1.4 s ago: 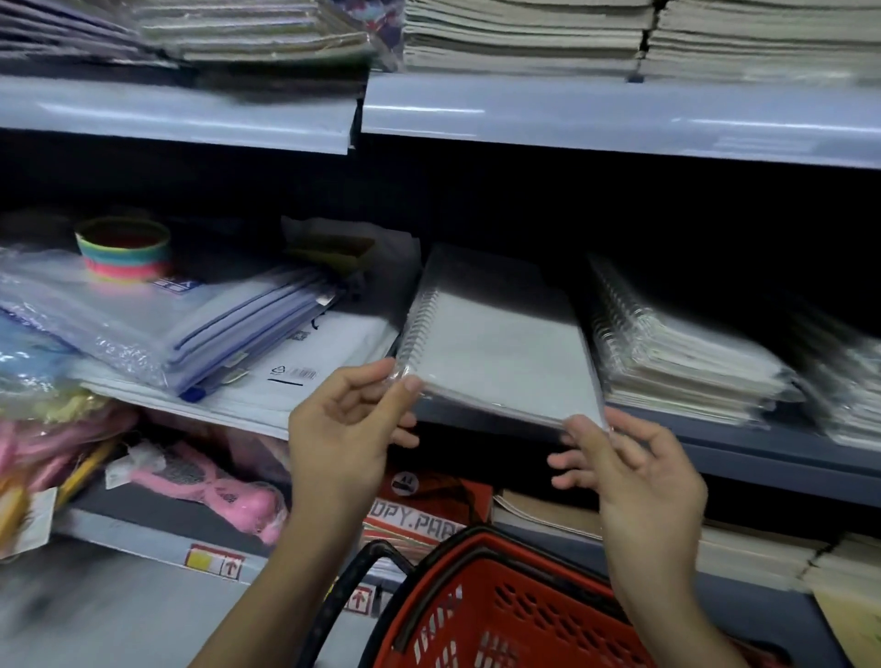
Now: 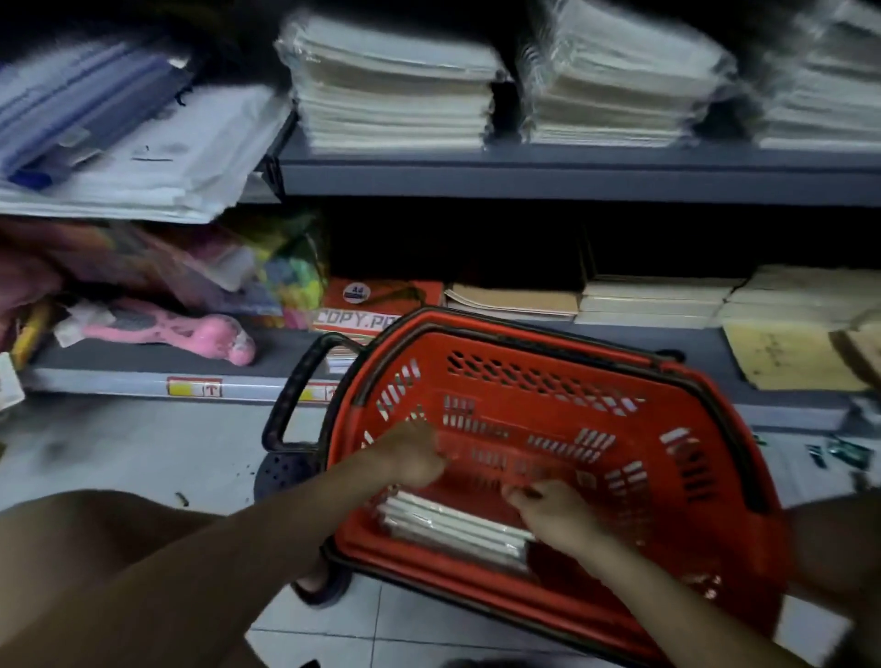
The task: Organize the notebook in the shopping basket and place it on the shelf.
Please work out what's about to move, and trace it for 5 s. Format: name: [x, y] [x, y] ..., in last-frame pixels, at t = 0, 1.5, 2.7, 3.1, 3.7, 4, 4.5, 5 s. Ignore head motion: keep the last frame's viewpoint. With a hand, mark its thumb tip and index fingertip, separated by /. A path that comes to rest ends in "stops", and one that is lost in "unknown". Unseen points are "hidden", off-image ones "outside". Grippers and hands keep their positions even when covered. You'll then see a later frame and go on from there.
white spiral notebook in plastic wrap: [468, 489] [544, 439] [458, 207] [397, 103] [415, 45] [409, 29] stops
left hand: [450, 451]/[436, 455] [450, 460]/[465, 448] [342, 232]/[351, 179] [242, 97]/[222, 64] [319, 56]/[297, 39] [313, 20]/[302, 10] [360, 123]/[349, 115] [443, 472]/[437, 471]
right hand: [502, 485]/[520, 526] [633, 454]/[619, 430] [558, 317]/[572, 256] [482, 177]/[516, 141] [498, 98]/[528, 65] [482, 55]/[511, 34] [500, 163]/[519, 119] [509, 475]/[516, 493]

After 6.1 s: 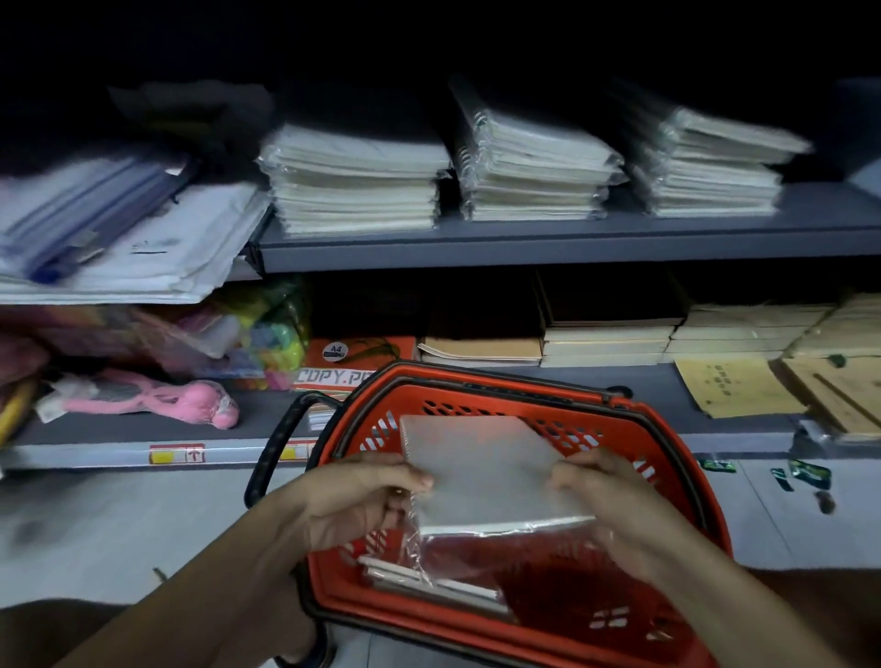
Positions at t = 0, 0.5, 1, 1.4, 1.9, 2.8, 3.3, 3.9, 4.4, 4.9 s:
white spiral notebook in plastic wrap: [493, 475] [469, 376] [397, 258] [362, 188] [361, 164] [359, 127] stops
white spiral notebook in plastic wrap: hidden hidden hidden hidden hidden hidden [430, 532] [435, 552] [457, 510] [470, 434]
left hand: [435, 496]/[441, 490] [377, 441]/[404, 394] [280, 302]/[304, 266] [221, 199]/[235, 182] [271, 200]/[224, 171] [270, 202]/[265, 187] unknown
right hand: [546, 478]/[550, 474] [536, 424]/[552, 386] [461, 306]/[469, 236] [399, 216]/[398, 185] [385, 217]/[426, 181] [413, 203]/[440, 216] [453, 510]/[470, 538] [464, 563]/[469, 564] [504, 522]/[501, 517] [545, 464]/[555, 464]

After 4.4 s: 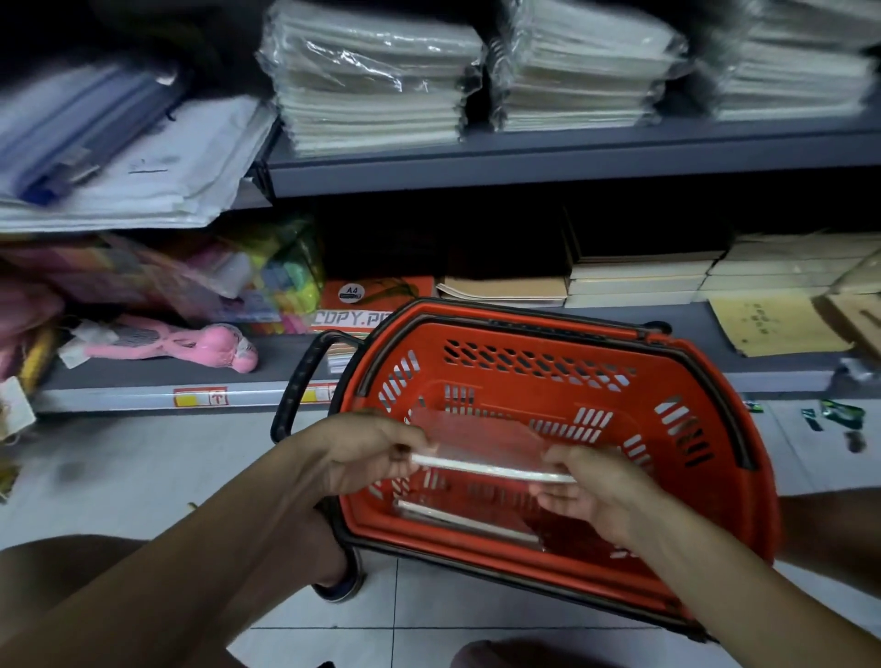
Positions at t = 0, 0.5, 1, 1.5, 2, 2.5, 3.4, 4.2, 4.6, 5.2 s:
white spiral notebook in plastic wrap: [489, 446] [509, 364] [475, 241] [369, 60] [370, 19] outside stops
white spiral notebook in plastic wrap: hidden hidden hidden hidden hidden hidden [470, 479] [505, 454] [513, 373] [442, 205]
left hand: [437, 452]/[439, 443] [425, 398]/[440, 348] [370, 356]/[388, 256] [236, 82]/[229, 32] [238, 29]/[229, 34] [296, 35]/[290, 38] [427, 468]/[414, 465] [442, 445]/[450, 436] [434, 395]/[449, 350] [337, 304]/[320, 155]
right hand: [538, 457]/[534, 453] [595, 394]/[605, 394] [580, 296]/[594, 258] [457, 84]/[464, 70] [448, 54]/[477, 47] [454, 17]/outside [518, 462]/[515, 470] [536, 457]/[535, 457] [590, 376]/[588, 379] [561, 259]/[573, 211]

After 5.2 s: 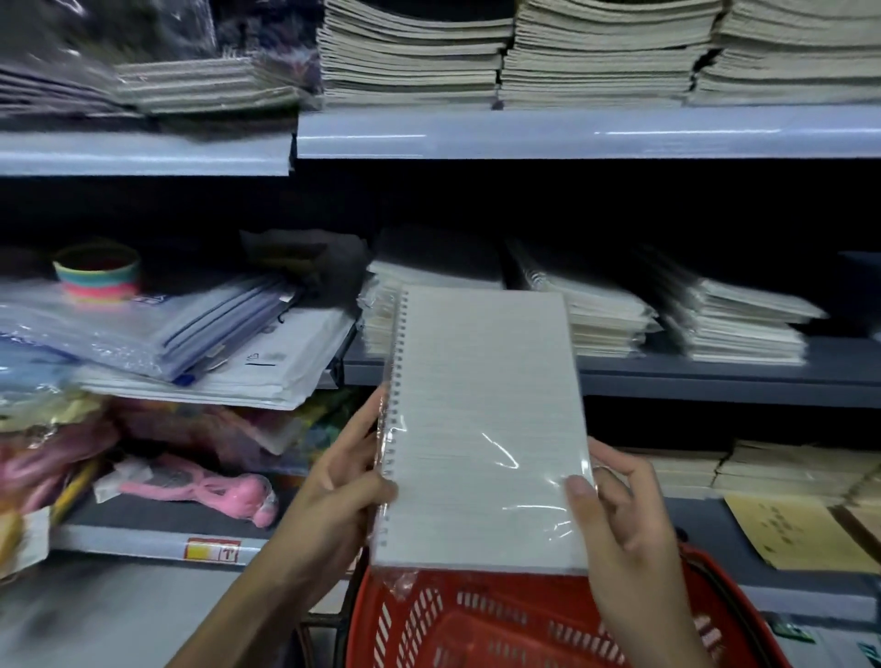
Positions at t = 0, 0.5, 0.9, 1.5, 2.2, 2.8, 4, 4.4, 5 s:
white spiral notebook in plastic wrap: [485, 430] [436, 295] [447, 287] [442, 261] hidden hidden [432, 260] hidden hidden
white spiral notebook in plastic wrap: hidden hidden hidden hidden outside outside [469, 474] [440, 309] [446, 275]
left hand: [402, 498]/[405, 389] [365, 295]/[359, 285] [395, 319]/[373, 299] [385, 257]/[363, 248] [483, 647]/[475, 631] outside [389, 529]/[373, 455] [364, 322]/[359, 290] [392, 292]/[370, 268]
right hand: [571, 480]/[578, 445] [490, 311]/[518, 307] [510, 340]/[529, 318] [483, 282]/[508, 266] outside outside [567, 552]/[561, 490] [516, 362]/[504, 334] [504, 310]/[524, 293]

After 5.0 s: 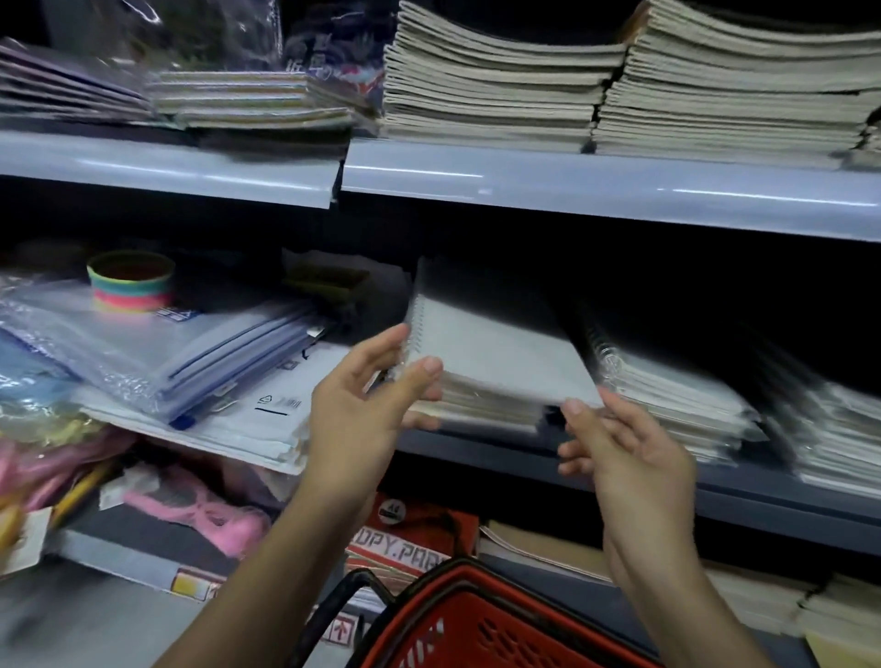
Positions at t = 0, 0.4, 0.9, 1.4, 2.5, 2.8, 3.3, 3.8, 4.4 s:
white spiral notebook in plastic wrap: [498, 342] [485, 305] stops
left hand: [431, 363]/[408, 327] [422, 310]/[404, 294] [444, 396]/[425, 357] [455, 388]/[387, 333] [451, 345]/[402, 309] [449, 328]/[396, 306] [448, 324]/[405, 287] [448, 358]/[403, 301] [458, 381]/[392, 320]
right hand: [569, 401]/[595, 379] [549, 381]/[569, 364] [501, 404]/[543, 378] [490, 400]/[537, 368] [531, 354]/[561, 340] [550, 336]/[551, 322] [551, 341]/[551, 334] [506, 362]/[546, 333] [506, 359]/[533, 341]

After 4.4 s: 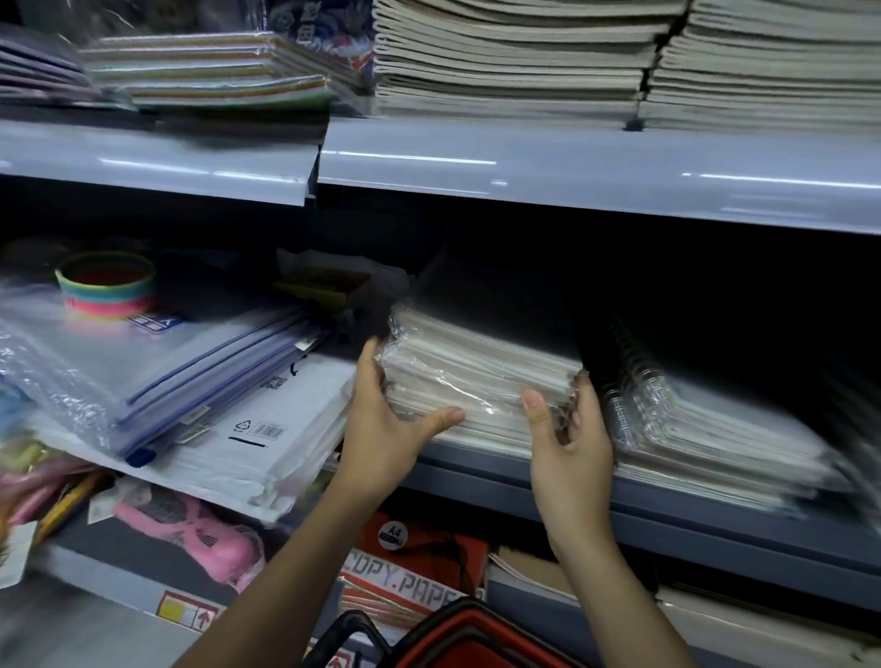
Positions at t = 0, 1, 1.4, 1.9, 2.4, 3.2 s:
stack of white spiral notebooks: outside outside outside [846, 460] [823, 454] [824, 452]
left hand: [470, 412]/[394, 336] [708, 447]/[634, 384] [696, 453]/[624, 395] outside outside outside
right hand: [529, 388]/[561, 363] [769, 477]/[846, 438] [780, 481]/[809, 444] outside outside outside

